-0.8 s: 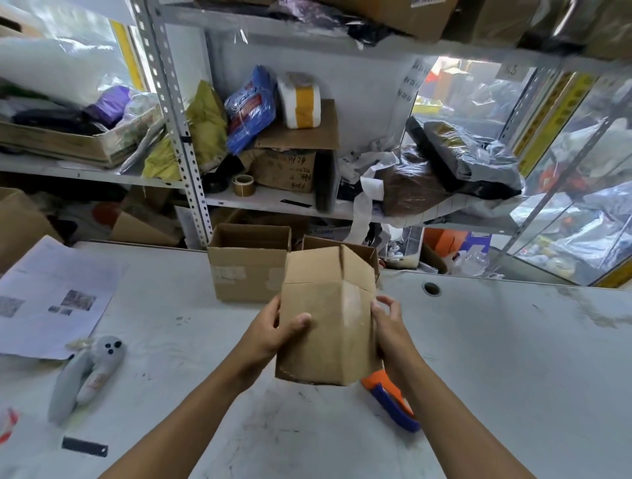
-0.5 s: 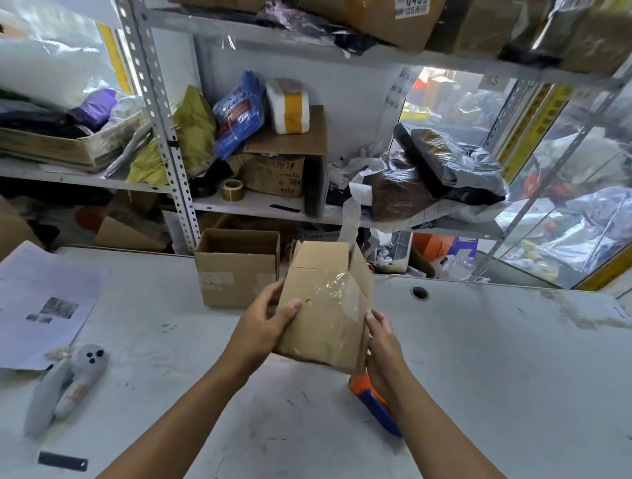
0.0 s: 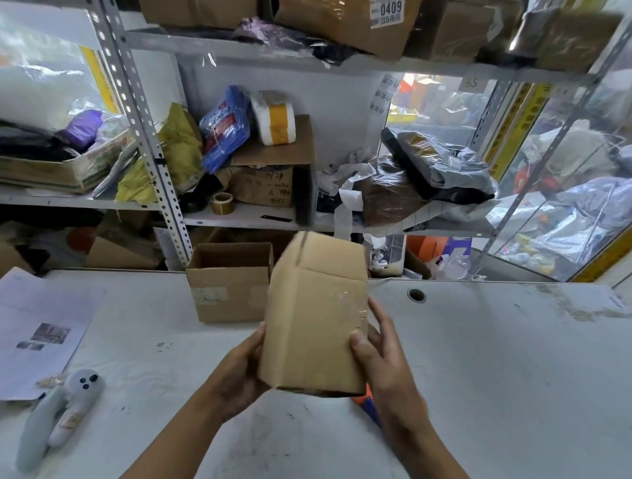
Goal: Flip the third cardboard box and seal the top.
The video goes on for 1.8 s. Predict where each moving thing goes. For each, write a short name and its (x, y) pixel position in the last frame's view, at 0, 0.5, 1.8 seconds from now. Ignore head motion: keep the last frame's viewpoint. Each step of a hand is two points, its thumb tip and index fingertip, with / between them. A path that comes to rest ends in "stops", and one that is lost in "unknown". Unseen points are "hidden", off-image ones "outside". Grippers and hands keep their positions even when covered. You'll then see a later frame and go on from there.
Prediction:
small open brown cardboard box: (316, 314) (305, 318) (404, 286)
left hand: (268, 324)/(290, 329) (288, 318)/(297, 316) (382, 311)/(370, 286)
right hand: (345, 339)/(358, 296) (341, 339)/(351, 299) (428, 311)/(437, 287)

